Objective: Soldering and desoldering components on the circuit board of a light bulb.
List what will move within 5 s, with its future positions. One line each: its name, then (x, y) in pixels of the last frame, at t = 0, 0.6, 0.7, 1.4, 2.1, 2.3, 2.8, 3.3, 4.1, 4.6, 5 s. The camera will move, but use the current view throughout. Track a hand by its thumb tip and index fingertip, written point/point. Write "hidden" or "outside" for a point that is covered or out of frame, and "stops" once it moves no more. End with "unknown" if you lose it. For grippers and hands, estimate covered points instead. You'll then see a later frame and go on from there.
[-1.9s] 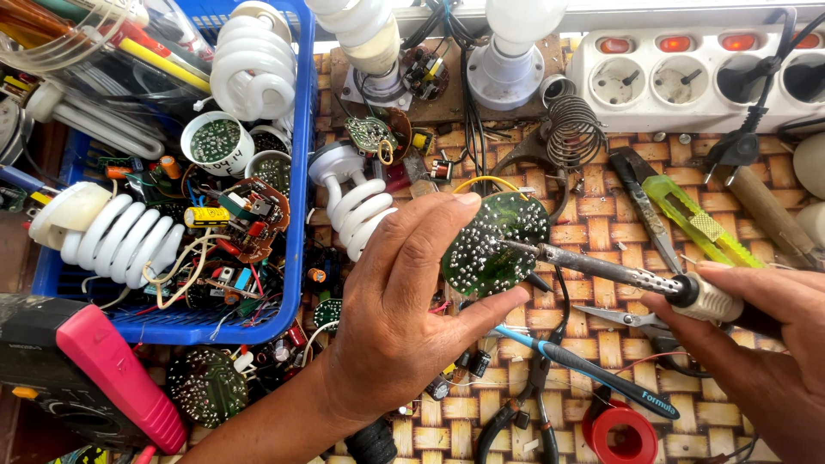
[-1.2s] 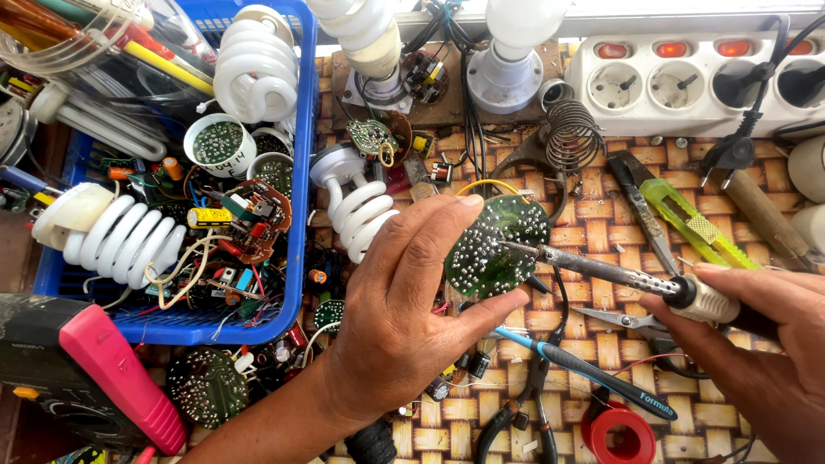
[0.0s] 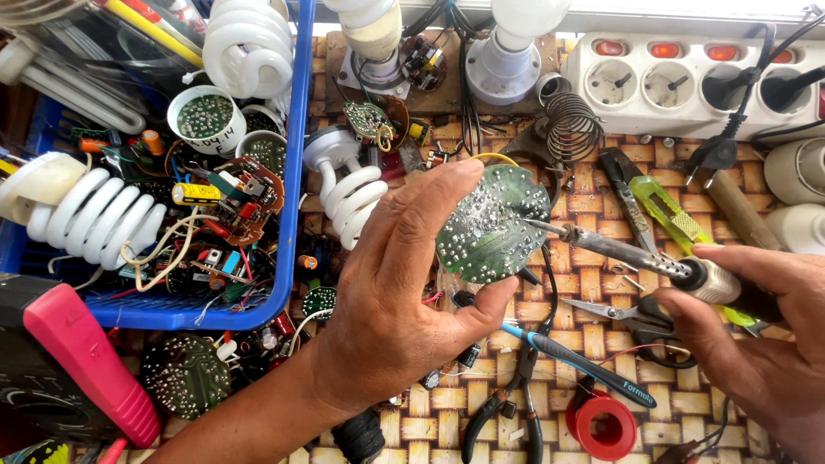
left hand: (507, 270)/(468, 179) (513, 272)/(477, 187) (514, 271)/(477, 186) (525, 269)/(488, 193) (526, 273)/(491, 194) (526, 273)/(491, 195) (526, 273)/(495, 196) (516, 270)/(488, 192) (515, 271)/(493, 211) (520, 277)/(489, 209) (522, 278)/(486, 204)

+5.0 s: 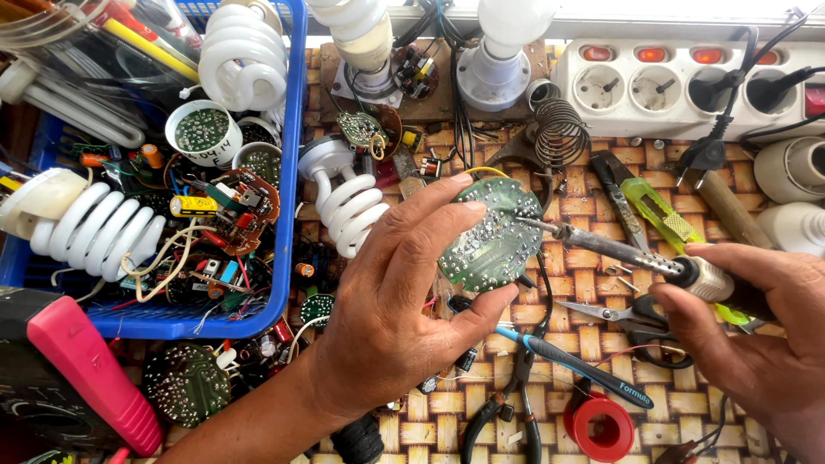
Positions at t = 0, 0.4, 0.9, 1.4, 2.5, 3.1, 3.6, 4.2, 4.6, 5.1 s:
round green circuit board with wires: (490, 235) (440, 198) (443, 201) (465, 221) (444, 212) (455, 215) (472, 239) (485, 237) (475, 233) (483, 220)
soldering iron: (688, 273) (681, 253) (640, 228) (632, 224) (641, 235) stops
red alligator clip lead: hidden (497, 277) (497, 277) (497, 277) (521, 283) (518, 251) (515, 224) (515, 232) (515, 237) (515, 244)
left hand: (513, 282)/(474, 211) (470, 249)/(410, 176) (391, 199)/(437, 172) (408, 210)/(463, 215) (398, 191)/(460, 197) (428, 220)/(447, 210) (452, 258)/(477, 222) (451, 238)/(474, 215) (436, 221)/(464, 210) (473, 282)/(471, 177)
right hand: (661, 298)/(701, 246) (654, 271)/(692, 237) (628, 245)/(656, 214) (613, 238)/(644, 209) (520, 297)/(509, 284) (518, 288)/(514, 272) (514, 242)/(515, 226) (510, 254)/(508, 233) (507, 258)/(507, 257) (506, 261)/(510, 263)

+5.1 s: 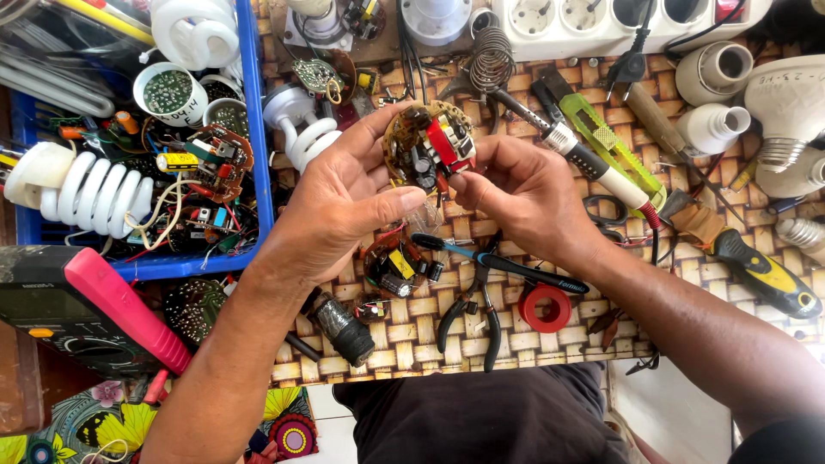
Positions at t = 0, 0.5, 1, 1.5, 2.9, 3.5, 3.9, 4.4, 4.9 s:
round green circuit board with wires: (429, 146) (426, 157) (432, 159) (436, 161) (433, 160) (436, 161) (438, 163) (440, 166) (436, 169)
red alligator clip lead: (467, 168) (483, 160) (487, 159) (489, 165) (484, 164) (485, 161) (485, 162) (484, 166) (486, 171)
left hand: (420, 196)/(415, 109) (418, 199)/(415, 127) (421, 199)/(427, 122) (409, 181)/(426, 118) (385, 157)/(412, 122) (368, 150)/(414, 127) (399, 164)/(417, 124) (398, 164)/(423, 136) (390, 160)/(411, 139)
right hand: (454, 179)/(459, 182) (468, 177)/(473, 157) (480, 175)/(477, 159) (479, 180)/(476, 166) (476, 176)/(476, 162) (482, 172)/(479, 156) (483, 174)/(477, 160) (482, 177)/(475, 165) (479, 186)/(479, 168)

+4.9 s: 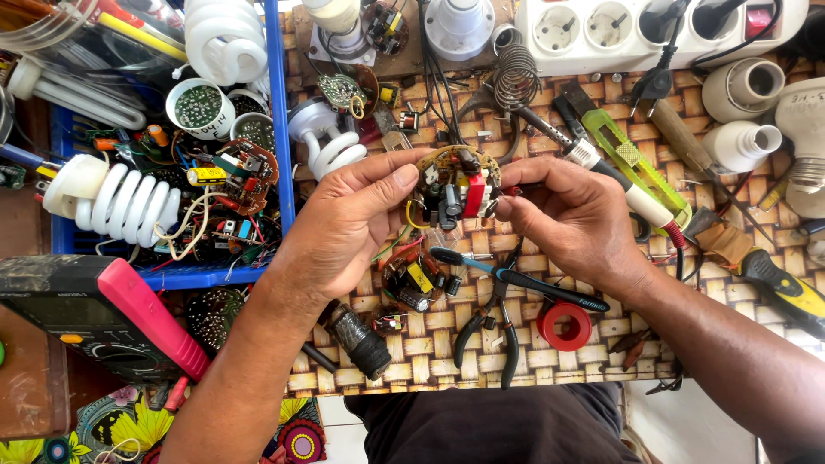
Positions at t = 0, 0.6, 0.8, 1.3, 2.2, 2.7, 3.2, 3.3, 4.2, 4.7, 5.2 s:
round green circuit board with wires: (456, 186) (448, 187) (448, 188) (442, 197) (446, 195) (460, 202) (468, 182) (470, 182) (481, 192) (445, 193) (441, 191)
left hand: (411, 177)/(432, 156) (407, 170)/(428, 157) (407, 171)/(427, 158) (404, 174)/(422, 160) (408, 175)/(427, 162) (424, 181)/(445, 177) (439, 206)/(447, 185) (449, 213)/(454, 190) (461, 227)/(473, 193) (409, 164)/(425, 169) (406, 159)/(421, 176)

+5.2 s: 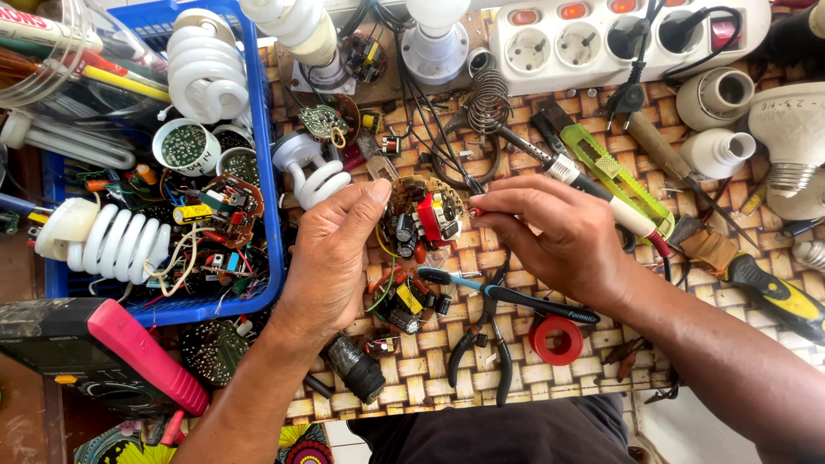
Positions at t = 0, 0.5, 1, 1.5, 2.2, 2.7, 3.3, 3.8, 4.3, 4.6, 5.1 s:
round green circuit board with wires: (421, 215) (421, 215) (425, 217) (427, 226) (434, 233) (434, 235) (435, 236) (414, 218) (413, 213) (412, 208) (404, 211)
red alligator clip lead: (476, 211) (477, 210) (473, 213) (478, 219) (471, 233) (471, 233) (471, 230) (465, 214) (455, 208) (450, 209) (441, 212)
black alligator clip lead: (473, 186) (473, 186) (473, 186) (473, 186) (470, 201) (473, 196) (469, 194) (462, 198) (450, 189) (441, 183) (419, 180)
blue and black toothbrush: (508, 295) (508, 295) (508, 295) (508, 295) (508, 295) (508, 295) (508, 295) (508, 295) (508, 295) (492, 286) (484, 278)
left hand: (386, 186)/(401, 202) (387, 186)/(399, 204) (389, 189)/(405, 207) (396, 199)/(409, 206) (410, 207)/(426, 218) (410, 207)/(426, 221) (410, 208)/(426, 220) (386, 195)/(407, 197) (374, 189)/(396, 196) (375, 192)/(395, 200) (368, 186)/(389, 196)
right hand: (477, 218)/(479, 205) (489, 216)/(481, 203) (480, 219)/(477, 206) (496, 205)/(499, 190) (481, 216)/(476, 199) (503, 220)/(474, 203) (492, 223)/(469, 204) (492, 203)/(493, 193) (502, 274)/(482, 272) (489, 268)/(470, 260) (460, 270)/(454, 246)

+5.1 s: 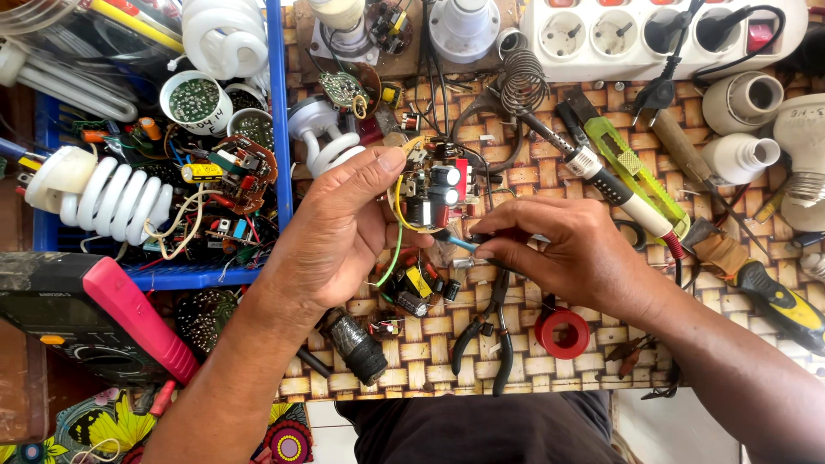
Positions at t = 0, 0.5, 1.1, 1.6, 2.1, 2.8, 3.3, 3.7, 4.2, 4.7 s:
round green circuit board with wires: (432, 187) (421, 179) (416, 180) (415, 181) (446, 196) (461, 213) (435, 174) (426, 170) (433, 174) (436, 173)
small dark electronic component: (480, 238) (480, 233) (488, 228) (504, 212) (508, 234) (474, 233) (499, 259) (504, 227) (494, 246) (496, 251)
left hand: (397, 156)/(416, 171) (382, 143)/(411, 153) (374, 145)/(400, 159) (379, 144)/(416, 153) (420, 175)/(431, 182) (461, 211)/(459, 196) (411, 164)/(419, 155) (397, 156)/(411, 154) (405, 161)/(413, 161) (408, 163)/(413, 164)
right hand: (480, 254)/(476, 229) (484, 241)/(484, 227) (493, 232)/(488, 220) (503, 223)/(507, 207) (495, 247)/(509, 221) (477, 225)/(478, 222) (510, 255)/(503, 248) (510, 241)/(504, 220) (493, 262)/(490, 243) (495, 264)/(493, 245)

